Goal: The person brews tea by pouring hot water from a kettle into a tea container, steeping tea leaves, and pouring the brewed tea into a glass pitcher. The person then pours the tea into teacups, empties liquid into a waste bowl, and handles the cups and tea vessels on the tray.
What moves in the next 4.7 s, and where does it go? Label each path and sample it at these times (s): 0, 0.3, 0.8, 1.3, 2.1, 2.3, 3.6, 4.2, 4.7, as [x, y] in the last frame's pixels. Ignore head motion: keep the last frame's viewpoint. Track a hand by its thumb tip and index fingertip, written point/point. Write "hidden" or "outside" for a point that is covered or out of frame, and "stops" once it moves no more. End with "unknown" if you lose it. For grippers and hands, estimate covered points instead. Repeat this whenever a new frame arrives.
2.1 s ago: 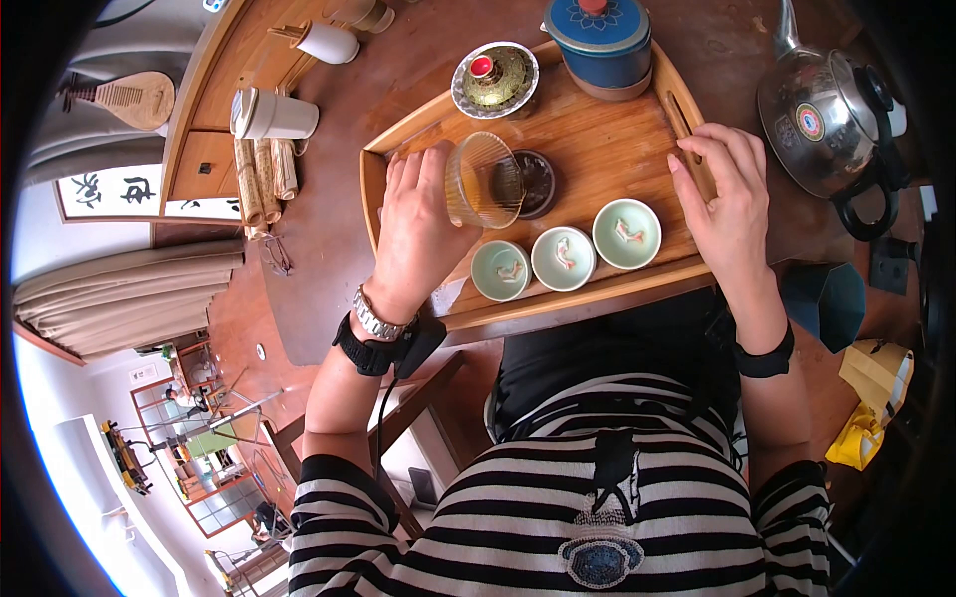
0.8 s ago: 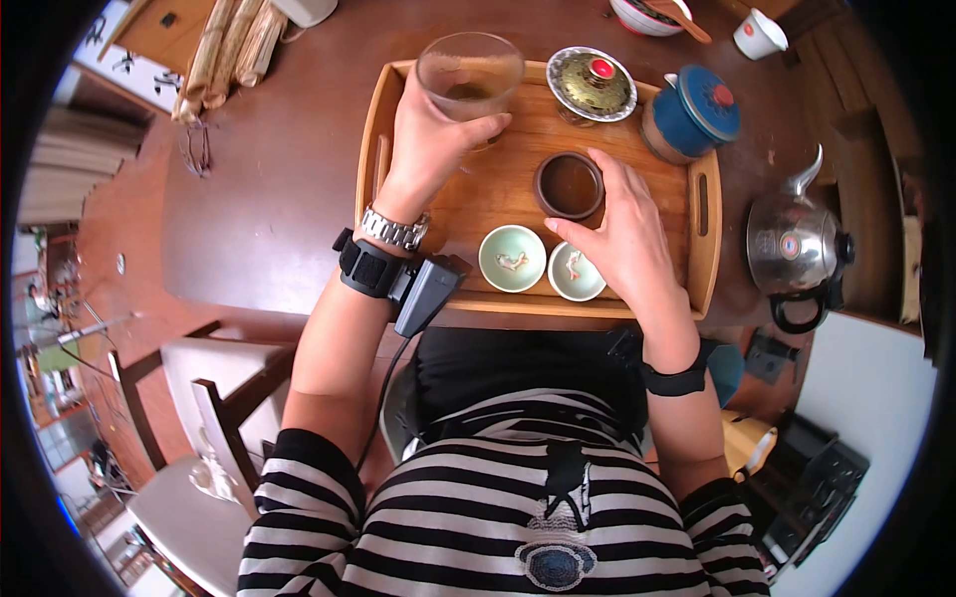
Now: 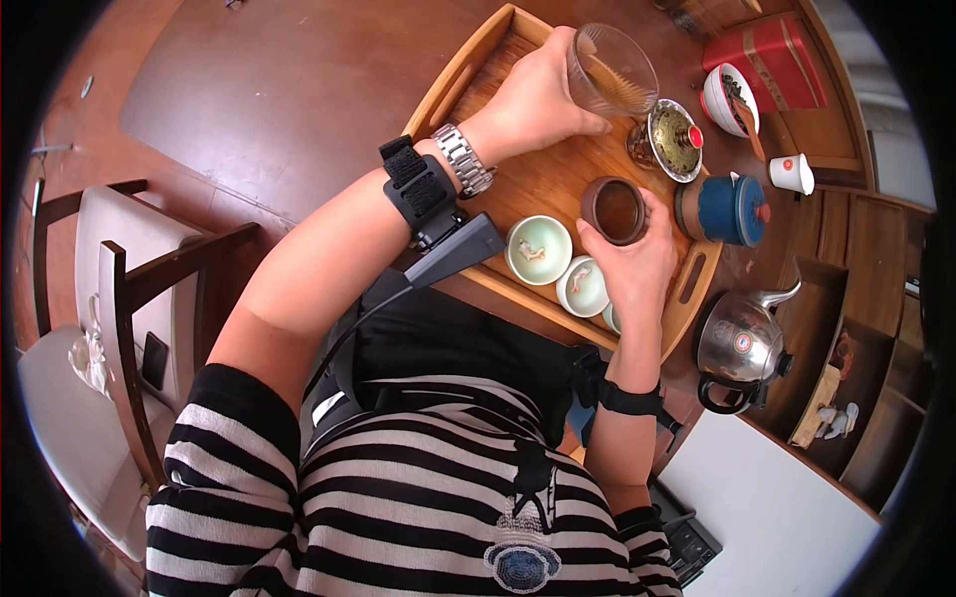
ribbed glass pitcher: [605, 75] [607, 74] [608, 74] [610, 74] [610, 75] [610, 75] [607, 75] [661, 189] [682, 232]
brown clay cup: [614, 210] [624, 226] [594, 256] [585, 263] [627, 288] [636, 297] [641, 290] [657, 261] [664, 272]
left hand: [604, 126]/[581, 57] [607, 128]/[589, 53] [609, 129]/[586, 55] [609, 129]/[586, 54] [606, 124]/[589, 53] [607, 126]/[587, 59] [605, 128]/[586, 59] [619, 192]/[692, 145] [646, 202]/[725, 204]
right hand: [586, 223]/[637, 192] [590, 242]/[646, 201] [569, 279]/[623, 218] [568, 286]/[612, 221] [594, 309]/[648, 255] [605, 317]/[658, 266] [611, 309]/[666, 261] [624, 273]/[684, 240] [633, 279]/[687, 250]

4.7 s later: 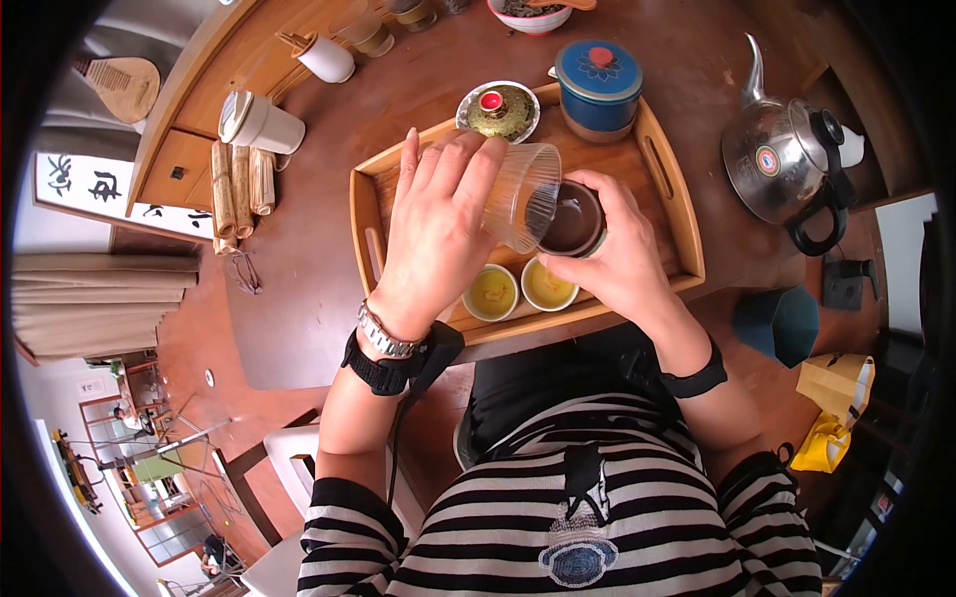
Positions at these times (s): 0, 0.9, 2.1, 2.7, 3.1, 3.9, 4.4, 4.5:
ribbed glass pitcher: [515, 194] [546, 195] [394, 157] stops
brown clay cup: [571, 219] [597, 233] [637, 254] [594, 263] [612, 233] [512, 207] stops
left hand: [475, 211]/[501, 141] [528, 203]/[571, 172] [427, 172]/[376, 150] [415, 171]/[368, 155] [427, 173]/[374, 151] [434, 169]/[386, 149] [436, 171]/[378, 151] [437, 173]/[375, 148]
right hand: [550, 253]/[572, 179] [561, 258]/[585, 182] [636, 281]/[636, 215] [618, 270]/[578, 237] [628, 256]/[600, 193] [507, 237]/[517, 173] [624, 193]/[643, 163] [643, 196]/[658, 173]

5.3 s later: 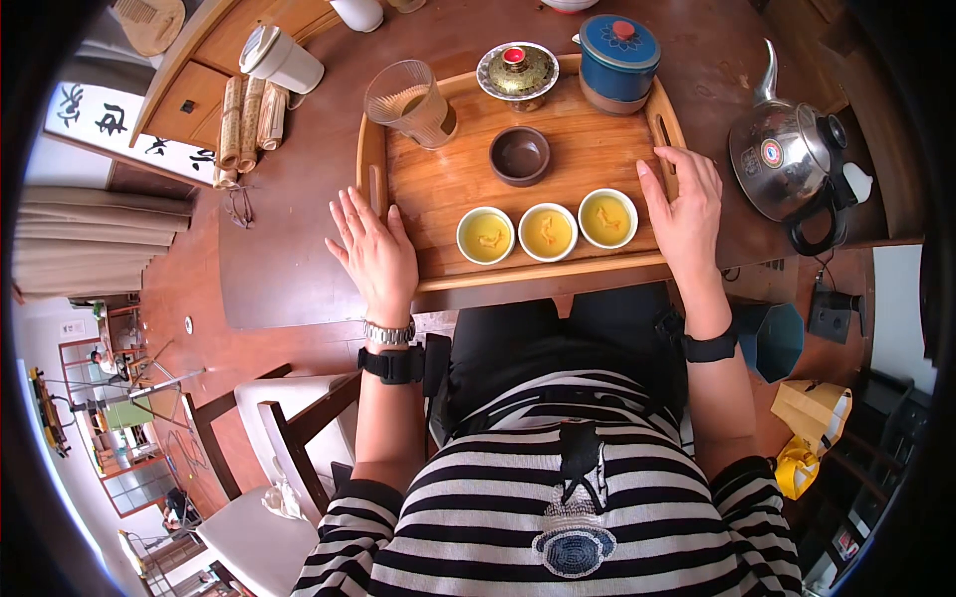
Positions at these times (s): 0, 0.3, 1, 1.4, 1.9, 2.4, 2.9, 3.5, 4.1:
pale green teacup: [606, 218] [606, 218] [606, 218] [606, 218] [606, 218] [606, 218] [606, 218] [610, 211] [596, 190]
left hand: [392, 209]/[348, 188] [394, 208]/[348, 189] [385, 207]/[346, 192] [386, 204]/[346, 192] [395, 209]/[348, 195] [442, 235]/[392, 197] [510, 256]/[468, 187] [506, 257]/[466, 190] [522, 256]/[452, 184]
right hand: [643, 168]/[662, 151] [646, 167]/[662, 155] [637, 174]/[652, 160] [636, 176]/[648, 162] [646, 176]/[660, 163] [616, 245]/[633, 185] [604, 248]/[616, 178] [609, 240]/[622, 170] [601, 219]/[619, 151]

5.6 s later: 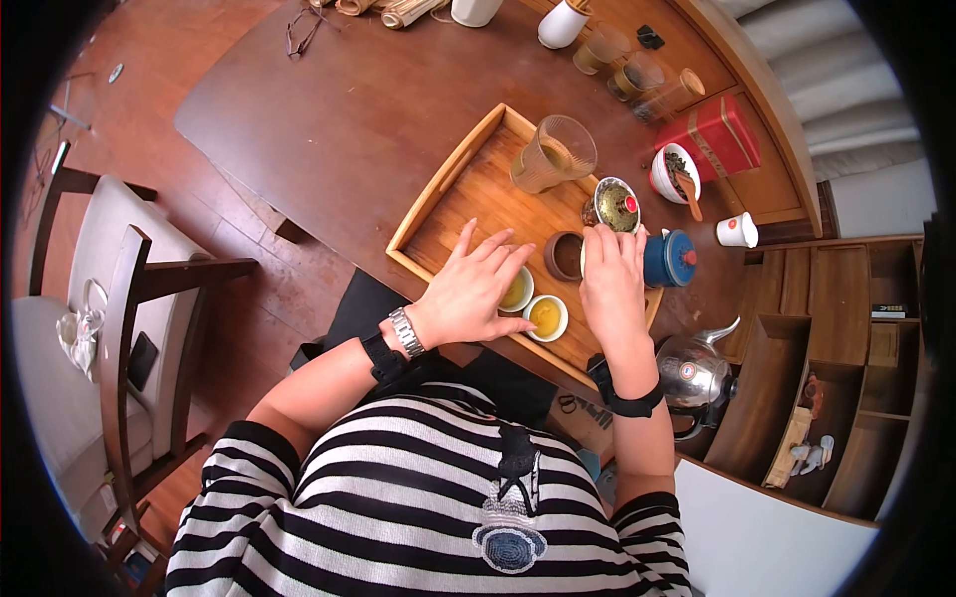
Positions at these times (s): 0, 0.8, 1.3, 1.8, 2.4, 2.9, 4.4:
pale green teacup: [545, 318] [545, 318] [545, 318] [547, 316] [600, 270] [591, 259] [554, 314]
pale green teacup: [587, 257] [596, 320] [592, 334] stops
right hand: [593, 268]/[591, 228] [578, 331]/[618, 302] [558, 345]/[578, 294] [546, 338]/[554, 285] [584, 287]/[613, 249] [593, 275]/[599, 232] [532, 330]/[569, 299]

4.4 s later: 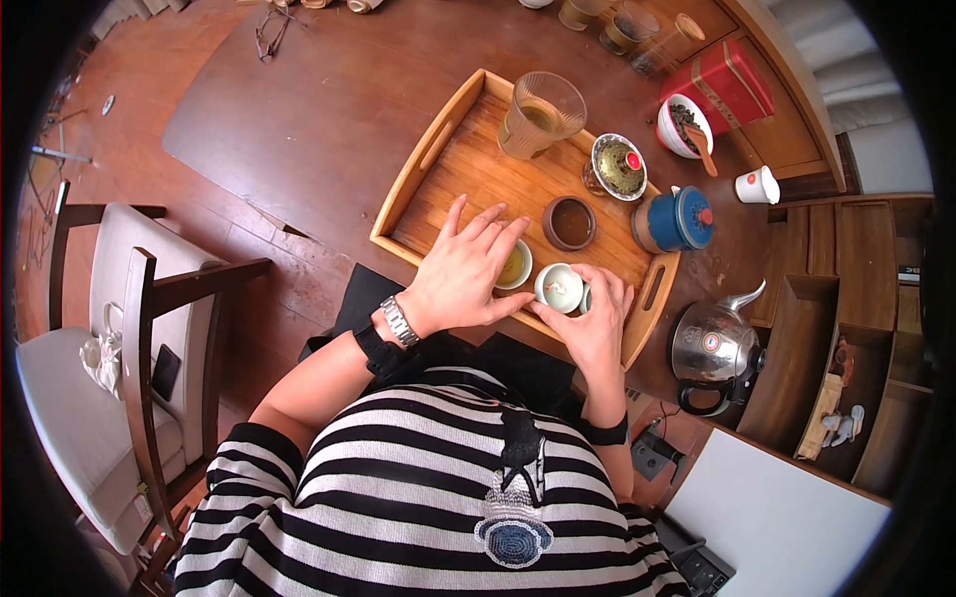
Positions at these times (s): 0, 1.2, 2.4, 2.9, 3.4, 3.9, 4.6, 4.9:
brown clay cup: [569, 222] [569, 222] [569, 222] [566, 222] [583, 227] [701, 238] [713, 222] [728, 221]
blue lid with red knob: [695, 216] [637, 253] [615, 275] [681, 296] stops
right hand: [536, 307]/[574, 271] [648, 245]/[652, 239] [605, 265]/[629, 249] [549, 244]/[591, 204] [562, 247]/[604, 206] [678, 247]/[718, 227] [705, 240]/[722, 202] [703, 240]/[739, 204]

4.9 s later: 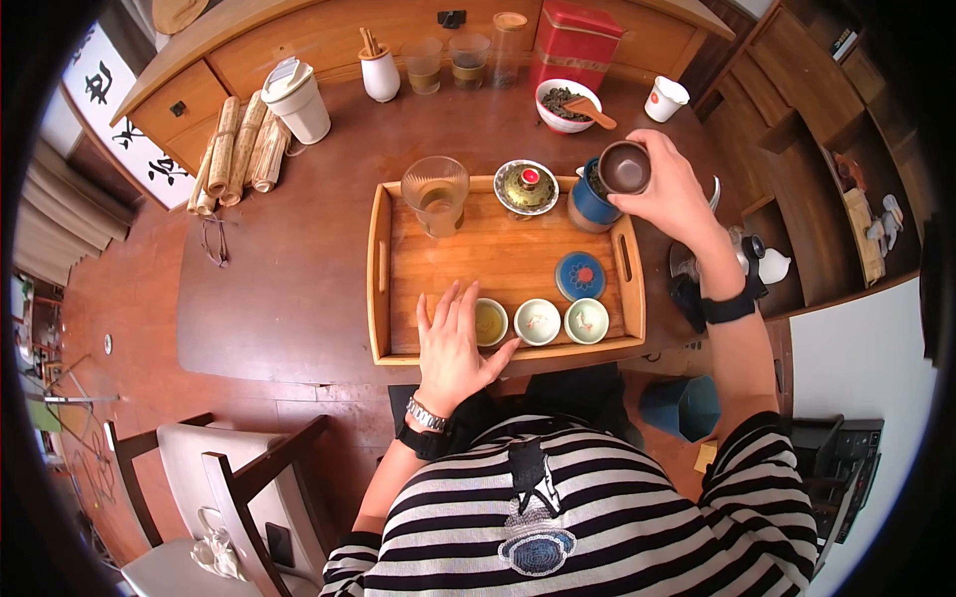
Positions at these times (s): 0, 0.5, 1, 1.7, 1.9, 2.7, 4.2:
brown clay cup: [624, 167] [522, 260] stops
pale green teacup: [487, 322] [487, 322] [487, 322] [482, 323] [483, 321] [640, 175] [471, 314]
right hand: [619, 196]/[628, 143] [515, 285]/[530, 232] [516, 300]/[510, 242] [502, 341]/[472, 303] [498, 340]/[473, 301] [634, 194]/[645, 150] [470, 340]/[478, 289]

